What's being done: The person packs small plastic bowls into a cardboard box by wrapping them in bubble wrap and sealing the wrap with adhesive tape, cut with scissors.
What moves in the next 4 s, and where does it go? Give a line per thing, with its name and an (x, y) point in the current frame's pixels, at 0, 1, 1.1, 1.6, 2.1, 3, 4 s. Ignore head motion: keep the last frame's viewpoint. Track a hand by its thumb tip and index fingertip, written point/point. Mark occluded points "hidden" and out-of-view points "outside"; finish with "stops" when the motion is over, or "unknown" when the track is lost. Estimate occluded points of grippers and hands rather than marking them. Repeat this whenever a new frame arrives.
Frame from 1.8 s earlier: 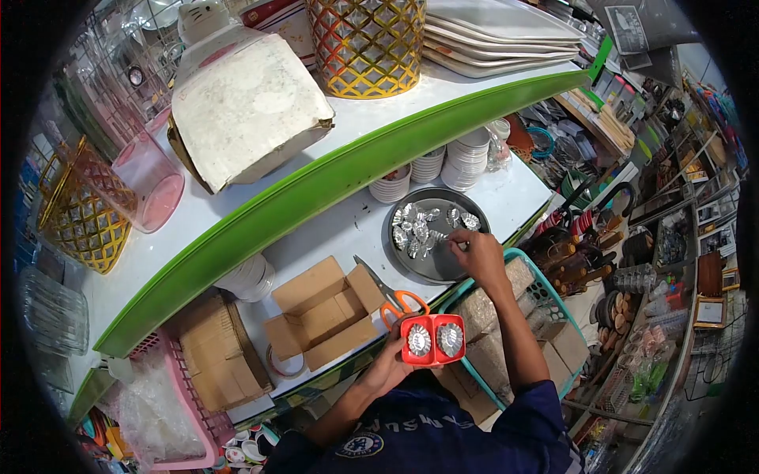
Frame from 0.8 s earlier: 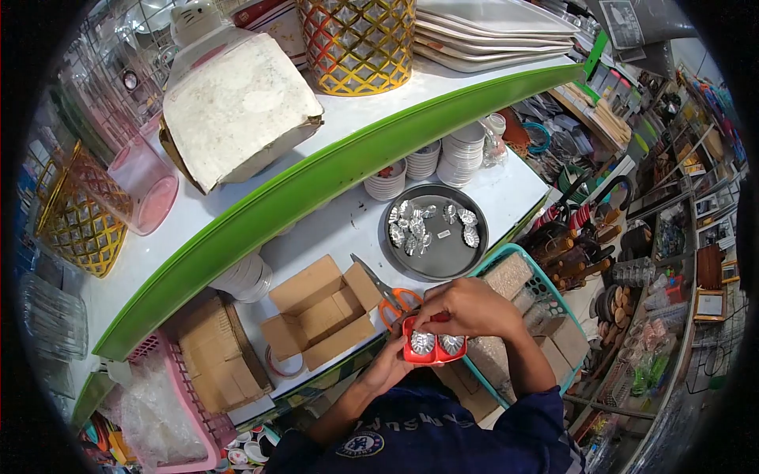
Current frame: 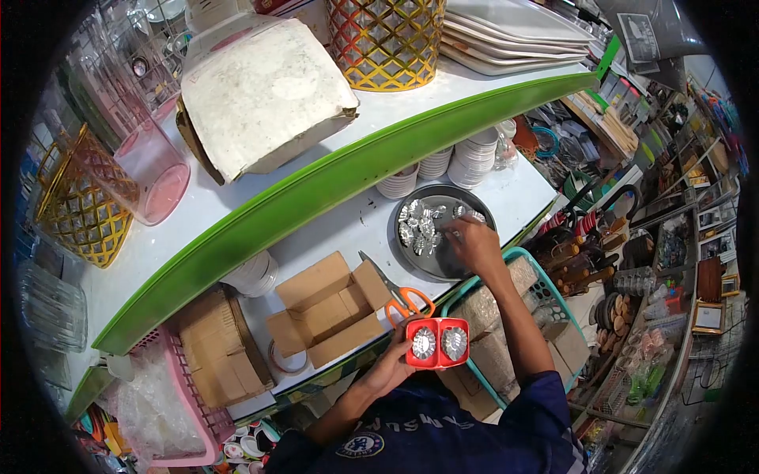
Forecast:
red two-compartment plastic dish: (436, 342) (436, 346) (436, 346) (427, 345) (408, 342) (393, 349) (390, 356)
fluted silver mini mould: (422, 342) (422, 346) (422, 346) (411, 348) (392, 346) (377, 355) (374, 363)
fluted silver mini mould: (426, 226) (425, 231) (430, 229) (408, 336) (393, 340) (370, 360) (385, 368)
left hand: (410, 339)/(422, 317) (408, 342)/(422, 319) (408, 342)/(422, 320) (395, 343)/(411, 318) (374, 343)/(391, 313) (359, 351)/(370, 320) (356, 359)/(368, 328)
right hand: (451, 236)/(451, 228) (426, 239)/(428, 221) (427, 238)/(430, 220) (441, 338)/(431, 328) (429, 360)/(407, 351) (401, 361)/(406, 346) (404, 352)/(407, 340)

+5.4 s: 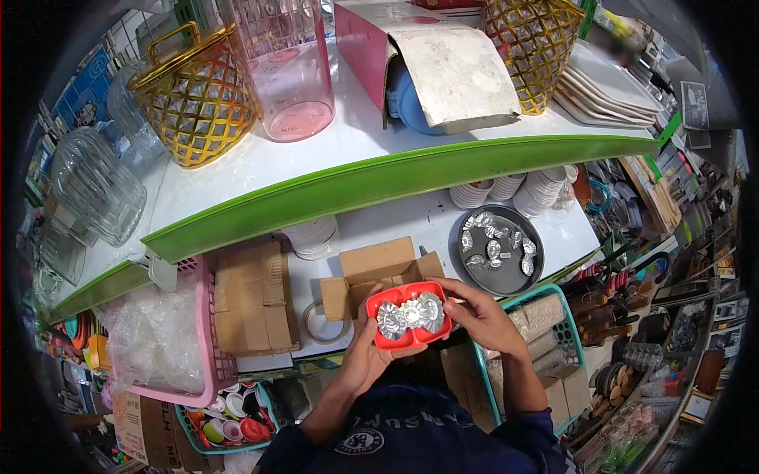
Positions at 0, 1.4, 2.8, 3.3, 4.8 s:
red two-compartment plastic dish: (408, 315) (387, 279) (374, 286) (358, 297) (362, 299)
fluted silver mini mould: (390, 321) (373, 284) (371, 294) hidden hidden
fluted silver mini mould: (413, 313) (392, 278) hidden hidden hidden
left hand: (372, 313)/(382, 286) (359, 286)/(348, 259) (370, 293)/(363, 270) (351, 309)/(350, 284) (350, 309)/(354, 288)
right hand: (443, 304)/(430, 277) (411, 274)/(411, 252) (395, 286)/(389, 259) (386, 300)/(376, 272) (381, 295)/(372, 277)

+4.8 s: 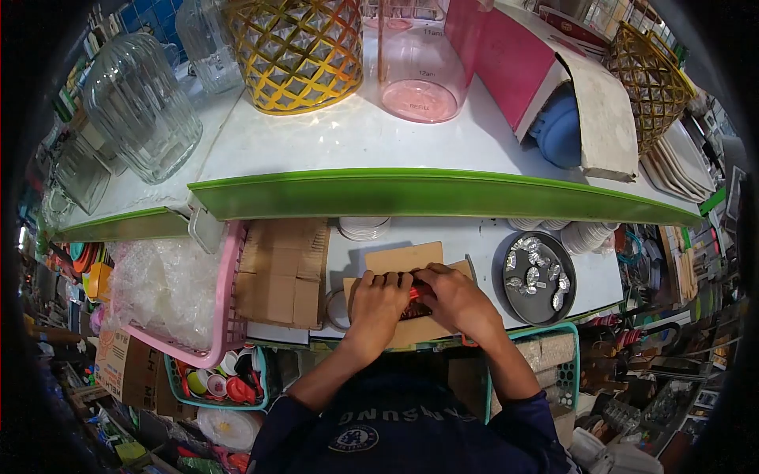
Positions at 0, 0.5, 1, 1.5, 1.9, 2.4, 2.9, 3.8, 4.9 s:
small brown cardboard box: (407, 294) (407, 294) (411, 293) (418, 295) (418, 295) (417, 293) (417, 286) (417, 293) (422, 288)
left hand: (388, 303)/(399, 283) (398, 309)/(406, 285) (373, 308)/(371, 282) (389, 317)/(371, 275) (406, 336)/(393, 282) (396, 335)/(392, 281) (392, 317)/(385, 278) (390, 306)/(389, 279) (396, 309)/(390, 277)
right hand: (424, 296)/(420, 276) (431, 294)/(429, 273) (454, 290)/(469, 255) (453, 301)/(477, 265) (449, 307)/(473, 271) (443, 317)/(459, 279) (441, 320)/(446, 287) (441, 314)/(452, 299) (433, 316)/(455, 279)

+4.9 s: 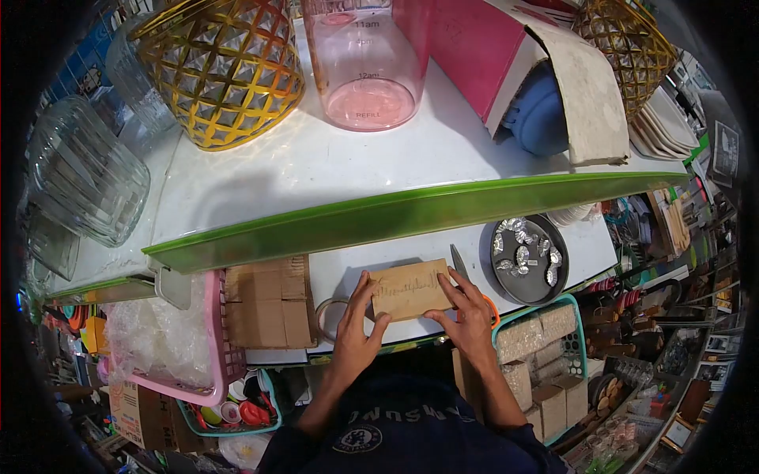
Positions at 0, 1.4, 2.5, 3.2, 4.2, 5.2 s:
roll of clear tape: (334, 320) (378, 331) (422, 315) (420, 320) (405, 325) (401, 332)
left hand: (387, 316)/(376, 285) (389, 356)/(374, 323) (432, 350)/(431, 322) (431, 353)/(427, 331) (423, 351)/(422, 338) (419, 359)/(418, 344)
right hand: (426, 316)/(442, 275) (431, 310)/(447, 275) (435, 347)/(428, 328) (434, 350)/(427, 332) (423, 357)/(416, 340) (425, 356)/(426, 338)

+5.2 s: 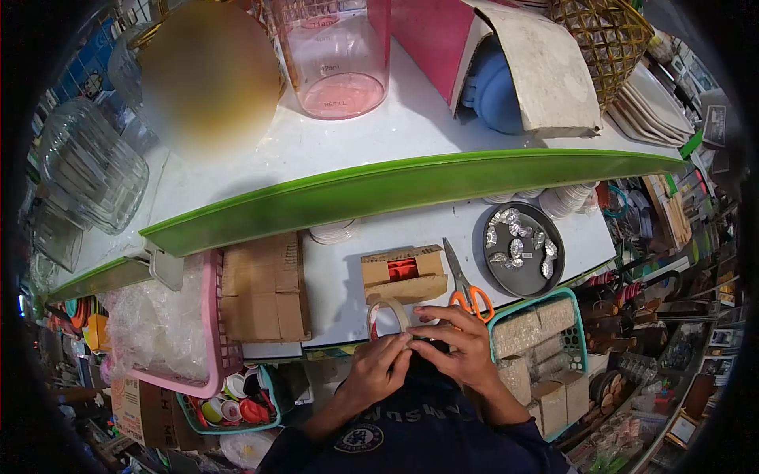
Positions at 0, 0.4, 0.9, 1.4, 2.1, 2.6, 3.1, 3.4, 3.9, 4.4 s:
roll of clear tape: (388, 321) (381, 318) (383, 315) (380, 315) (381, 328) (376, 337) (379, 346) (380, 346) (371, 339) (357, 335)
orange-handled scissors: (463, 284) (463, 284) (463, 284) (463, 284) (463, 284) (463, 284) (463, 284) (463, 284) (461, 285) (480, 289)
left hand: (407, 349)/(404, 332) (404, 344)/(403, 324) (405, 344)/(401, 320) (404, 345)/(409, 322) (393, 357)/(396, 330) (399, 348)/(392, 315) (400, 344)/(395, 324) (391, 344)/(392, 342) (361, 336)/(366, 337) (347, 323)/(354, 323)
right hand: (413, 346)/(413, 327) (409, 336)/(414, 327) (411, 336)/(414, 323) (411, 331)/(414, 320) (414, 329)/(420, 323) (404, 344)/(406, 336) (403, 347)/(407, 336) (431, 328)/(431, 314) (466, 310)/(478, 286) (484, 321)/(489, 286)

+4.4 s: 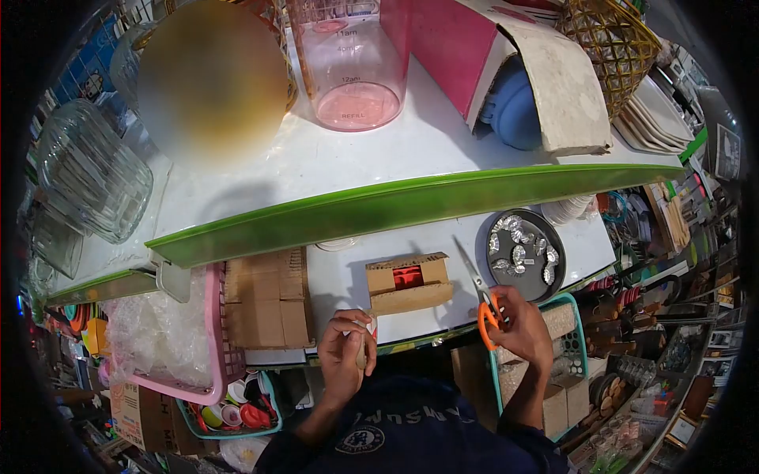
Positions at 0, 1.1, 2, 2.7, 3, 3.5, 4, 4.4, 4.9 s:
roll of clear tape: (365, 344) (352, 341) (354, 334) (347, 310) stops
orange-handled scissors: (484, 296) (423, 347) (474, 304) (458, 288) stops
strip of clear tape: hidden hidden (349, 372) (391, 347) (390, 347) (404, 354) (427, 344) (415, 310) (410, 296)
left hand: (354, 331)/(361, 332) (361, 333)/(366, 332) (343, 346)/(326, 320) (394, 348)/(369, 305) (393, 345)/(362, 304) (412, 353)/(361, 301) (423, 356)/(378, 303) (382, 298)/(374, 270) (381, 300)/(376, 281)
right hand: (489, 328)/(493, 293) (447, 373)/(425, 333) (479, 331)/(478, 298) (458, 308)/(467, 285) (456, 305)/(464, 282) (459, 311)/(463, 306) (421, 348)/(419, 342) (438, 315)/(441, 306) (442, 291)/(449, 268)

